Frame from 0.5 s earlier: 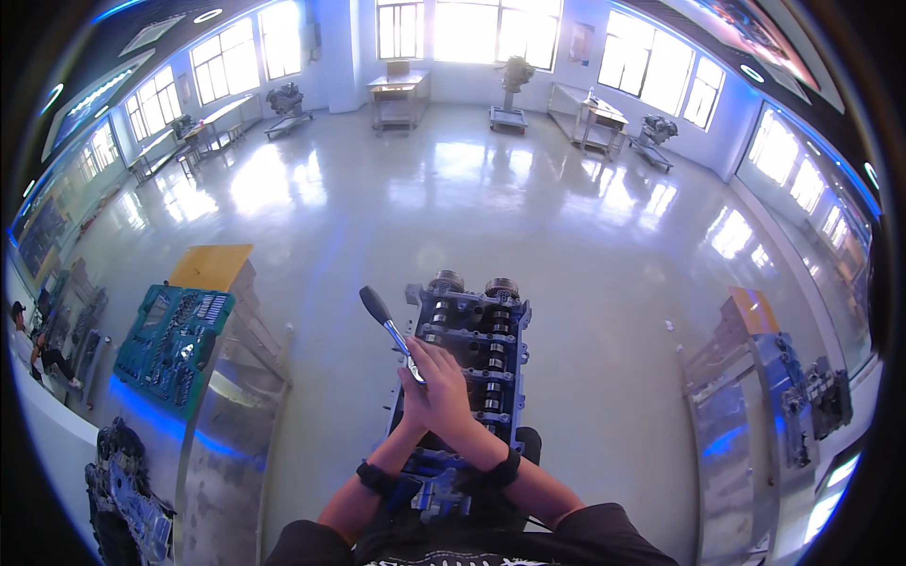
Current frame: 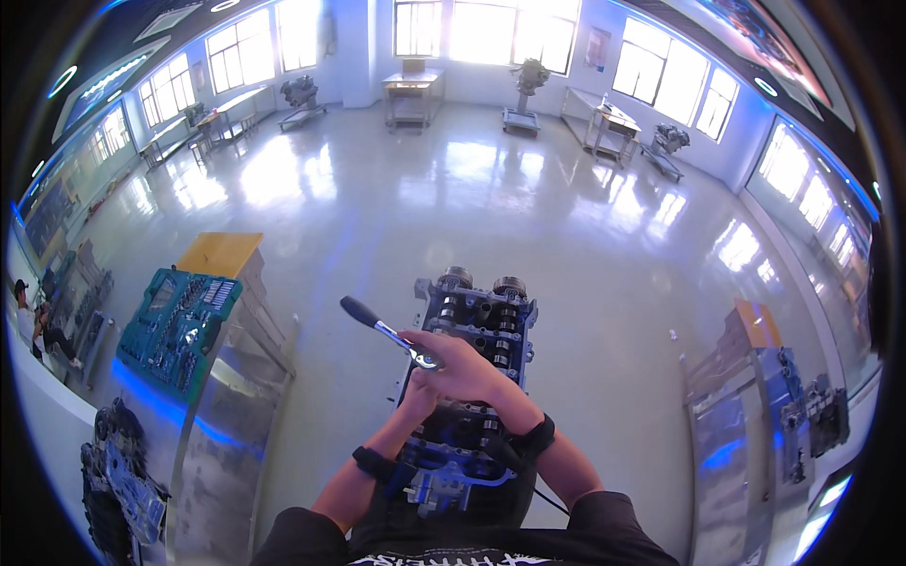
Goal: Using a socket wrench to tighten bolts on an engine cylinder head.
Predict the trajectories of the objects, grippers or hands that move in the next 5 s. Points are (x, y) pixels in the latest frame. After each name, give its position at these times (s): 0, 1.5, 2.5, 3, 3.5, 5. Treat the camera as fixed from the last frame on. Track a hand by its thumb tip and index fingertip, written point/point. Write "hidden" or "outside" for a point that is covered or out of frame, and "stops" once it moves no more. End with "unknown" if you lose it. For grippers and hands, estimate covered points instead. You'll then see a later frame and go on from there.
chrome ratchet socket wrench with black handle: (388, 333) (407, 318) (370, 388) (423, 315) (416, 437) (460, 415)
left hand: (443, 368)/(444, 370) (461, 370)/(466, 363) (459, 366)/(457, 359) (458, 370)/(460, 384) (456, 364)/(462, 361) (459, 367)/(456, 376)
right hand: (421, 368)/(406, 328) (425, 344)/(438, 336) (418, 384)/(419, 356) (431, 339)/(447, 342) (424, 407)/(419, 399) (451, 400)/(472, 398)

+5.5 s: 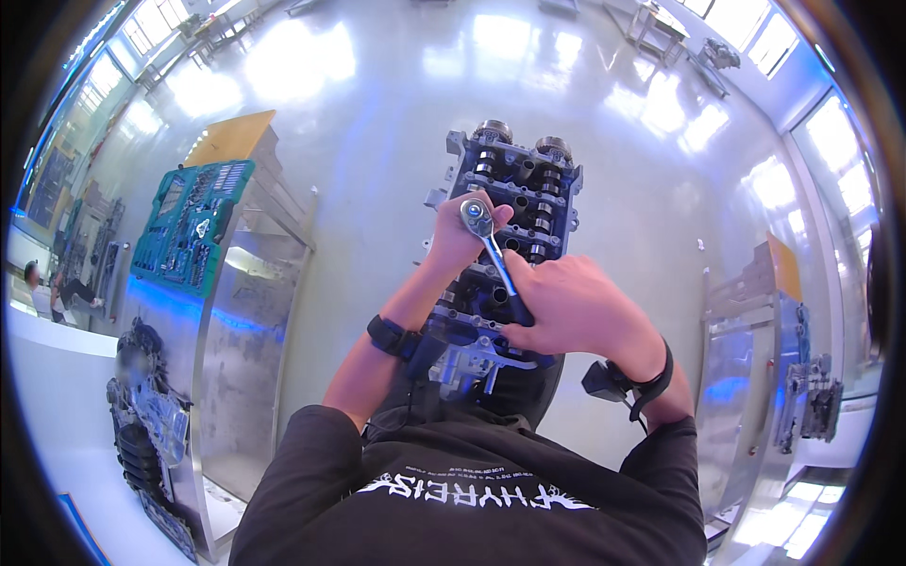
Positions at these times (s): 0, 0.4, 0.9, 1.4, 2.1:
chrome ratchet socket wrench with black handle: (501, 266) (525, 189) (523, 211) (472, 278) (533, 226)
left hand: (512, 203)/(489, 220) (518, 224)/(502, 233) (444, 196)/(454, 227) (440, 184)/(456, 227) (469, 211)/(483, 205)
right hand: (523, 312)/(531, 266) (563, 178)/(570, 138) (574, 224)/(587, 185) (457, 311)/(464, 273) (479, 212)/(477, 193)

